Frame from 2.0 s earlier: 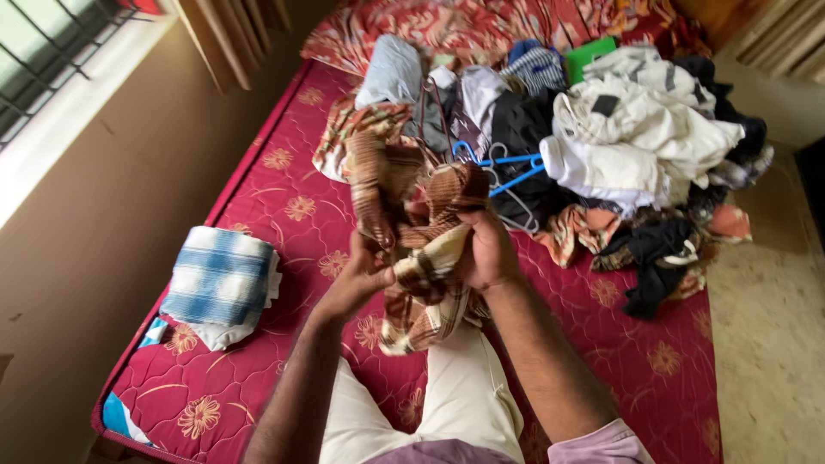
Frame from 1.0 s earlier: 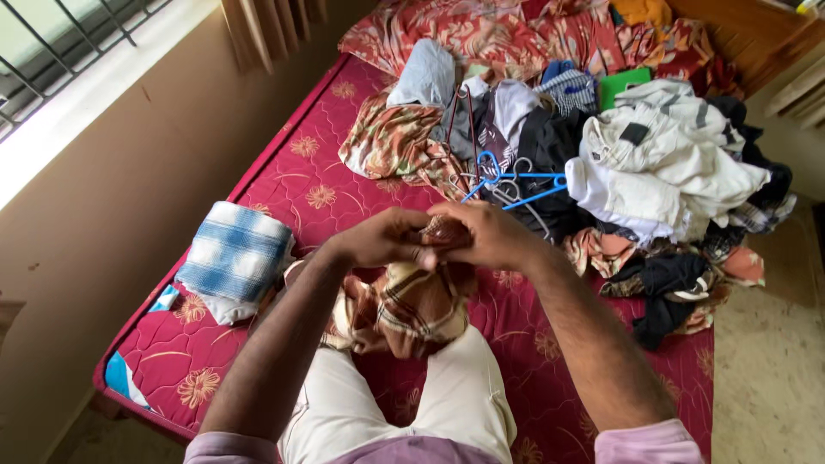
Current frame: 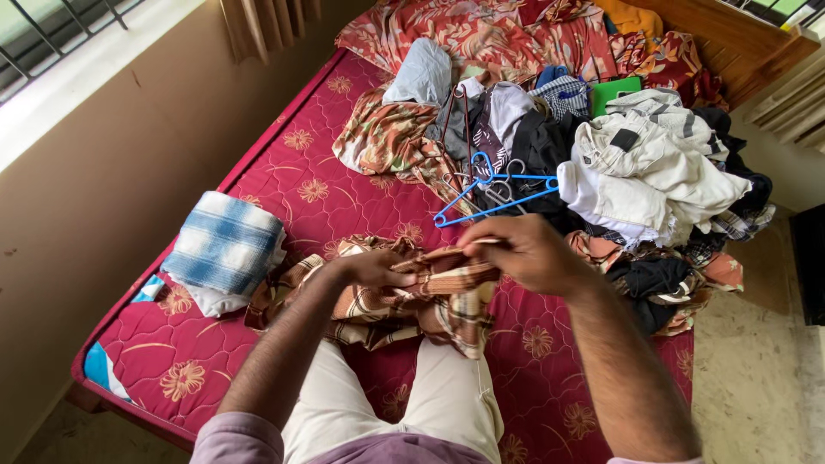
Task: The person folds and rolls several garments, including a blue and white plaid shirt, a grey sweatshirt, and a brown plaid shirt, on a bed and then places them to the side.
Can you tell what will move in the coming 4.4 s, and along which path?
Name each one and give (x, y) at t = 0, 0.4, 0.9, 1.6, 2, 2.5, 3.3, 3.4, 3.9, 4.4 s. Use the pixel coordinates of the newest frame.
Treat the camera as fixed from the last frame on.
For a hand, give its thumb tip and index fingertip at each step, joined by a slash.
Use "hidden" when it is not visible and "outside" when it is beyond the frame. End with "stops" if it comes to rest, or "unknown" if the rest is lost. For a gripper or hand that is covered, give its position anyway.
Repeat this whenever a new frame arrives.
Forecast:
brown plaid shirt: (400, 294) (416, 268) (440, 91) (388, 229) (384, 245) (373, 246) (356, 266) (362, 254) (358, 278) (363, 282)
bunch of blue, grey and maroon hangers: (494, 193) (494, 193) (494, 193) (494, 193) (494, 193) (494, 193) (457, 121) (459, 115) (463, 81) (482, 57)
left hand: (416, 283)/(411, 278) (326, 188)/(333, 187) (296, 5)/(301, 4) (298, 308)/(303, 302) (325, 343)/(319, 325) (394, 376)/(391, 363) (400, 338)/(354, 312) (400, 338)/(354, 312) (399, 355)/(353, 332) (402, 354)/(365, 332)
right hand: (478, 252)/(467, 246) (543, 186)/(540, 183) (625, 49)/(618, 77) (425, 327)/(431, 313) (404, 361)/(405, 348) (420, 352)/(420, 341) (458, 198)/(449, 164) (459, 192)/(452, 159) (474, 134)/(483, 101) (493, 134)/(501, 119)

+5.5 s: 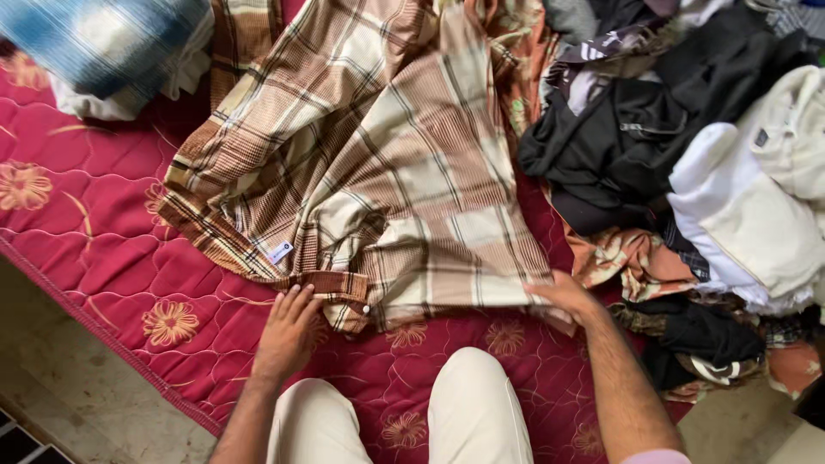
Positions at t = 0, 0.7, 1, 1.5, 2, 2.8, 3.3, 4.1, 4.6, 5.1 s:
brown plaid shirt: (374, 174) (382, 264) (382, 260) (343, 207) (330, 216) (325, 247) (310, 257) (329, 255) (319, 257) (314, 234)
left hand: (311, 327)/(319, 290) (274, 394)/(277, 375) (259, 401)/(262, 379) (222, 302)/(213, 292) (129, 335)/(132, 326) (255, 358)/(254, 369) (136, 359)/(146, 371) (182, 348)/(162, 342) (161, 352)/(123, 347) (171, 233)/(113, 210)
right hand: (527, 288)/(531, 283) (636, 360)/(622, 335) (597, 276)/(582, 273) (523, 210)/(536, 198) (578, 246)/(576, 250) (505, 306)/(500, 299) (528, 349)/(517, 341) (493, 354)/(494, 352) (493, 349)/(504, 337) (401, 98)/(430, 68)

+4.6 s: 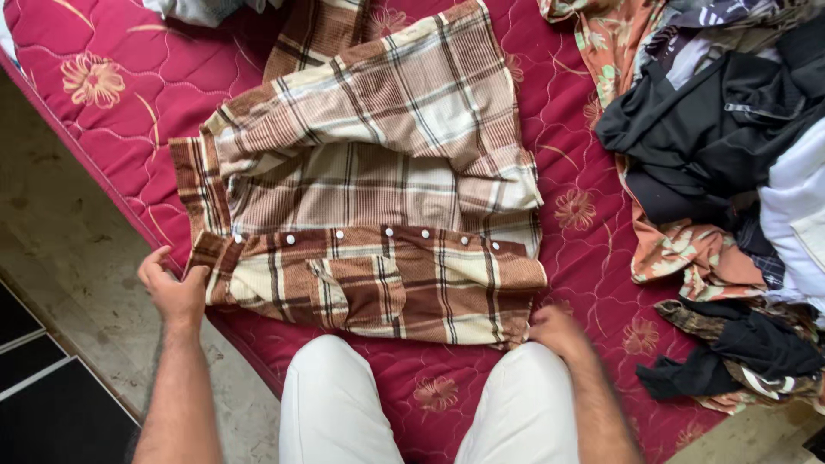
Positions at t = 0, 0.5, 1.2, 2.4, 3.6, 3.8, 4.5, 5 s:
brown plaid shirt: (374, 200) (371, 177) (359, 161) (381, 196) (379, 212) (383, 212) (379, 210) (379, 204)
left hand: (204, 263)/(170, 249) (234, 148)/(182, 113) (158, 194)/(144, 195) (224, 146)/(213, 142) (237, 265)/(221, 249) (311, 276)/(297, 253) (304, 267)/(311, 271) (319, 277)/(327, 286)
right hand: (527, 324)/(538, 315) (481, 58)/(515, 34) (578, 145)/(563, 134) (538, 123)/(546, 117) (336, 274)/(330, 256) (338, 267)/(334, 256) (388, 257)/(410, 217) (414, 141)/(435, 102)

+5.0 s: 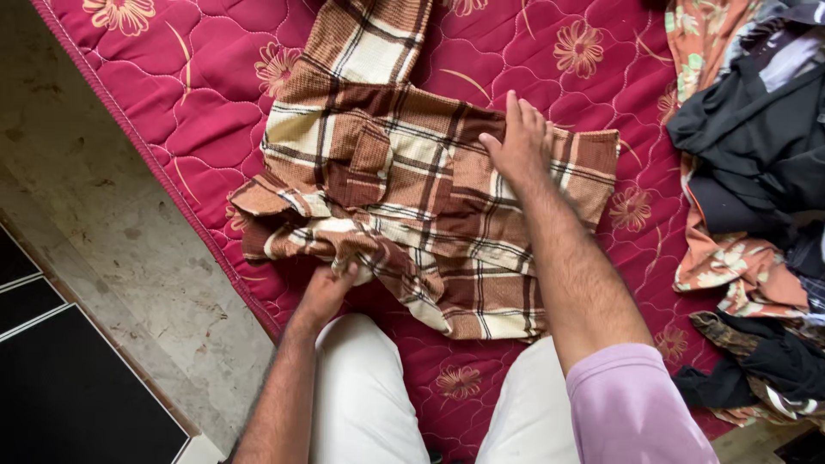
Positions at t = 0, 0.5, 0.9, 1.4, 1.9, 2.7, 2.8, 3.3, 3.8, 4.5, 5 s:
brown plaid shirt: (432, 200) (428, 197) (435, 194) (428, 219) (463, 232) (474, 241) (471, 236) (462, 268) (489, 336) (505, 381) (467, 307)
left hand: (357, 269)/(362, 277) (323, 276)/(318, 272) (294, 378)/(305, 319) (303, 376)/(305, 343) (321, 348)/(303, 331) (417, 417)/(418, 406) (428, 440)/(416, 430) (424, 392)/(412, 382) (365, 449)/(379, 437) outside (369, 394)/(387, 374)
right hand: (480, 137)/(511, 98) (515, 122)/(549, 118) (528, 94)/(566, 62) (529, 274)/(536, 291) (565, 303)/(570, 305) (592, 303)/(620, 301) (577, 315)/(599, 312) (440, 417)/(445, 398) outside outside outside

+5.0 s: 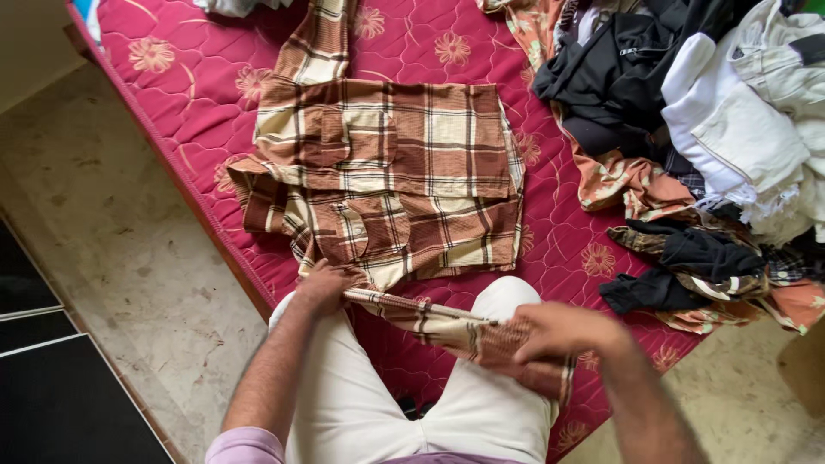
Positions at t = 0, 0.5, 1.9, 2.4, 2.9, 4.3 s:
brown plaid shirt: (387, 187) (386, 169) (387, 156) (382, 163) (388, 162) (400, 160)
left hand: (335, 298)/(350, 284) (302, 219)/(294, 220) (336, 126)/(317, 93) (362, 149)/(329, 115) (359, 153)/(325, 119) (313, 123)/(285, 113)
right hand: (519, 356)/(516, 327) (506, 222)/(512, 218) (429, 86)/(436, 84) outside unknown

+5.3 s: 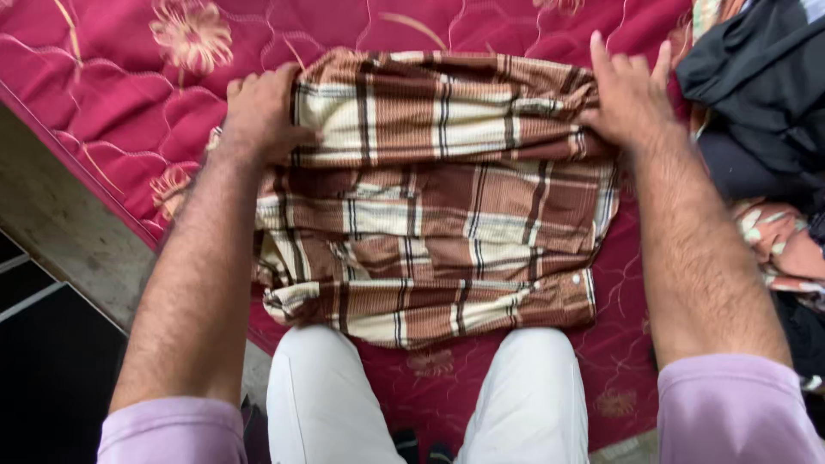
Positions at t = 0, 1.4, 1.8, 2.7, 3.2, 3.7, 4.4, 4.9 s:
brown plaid shirt: (432, 200) (426, 268) (420, 266) (450, 281) (492, 255) (491, 250) (501, 248) (511, 264)
left hand: (318, 142)/(288, 71) (292, 327)/(302, 311) (269, 266)/(239, 207) (333, 270)/(327, 208) (471, 215)/(432, 185) (436, 282)/(422, 245) (408, 269)/(373, 243) (500, 314)/(458, 269)
right hand: (577, 126)/(595, 47) (573, 317)/(567, 300) (344, 309)/(366, 256) (408, 296)/(408, 250) (475, 247)/(503, 222) (487, 235)/(508, 215) (441, 244)/(461, 203) (466, 244)/(447, 225)

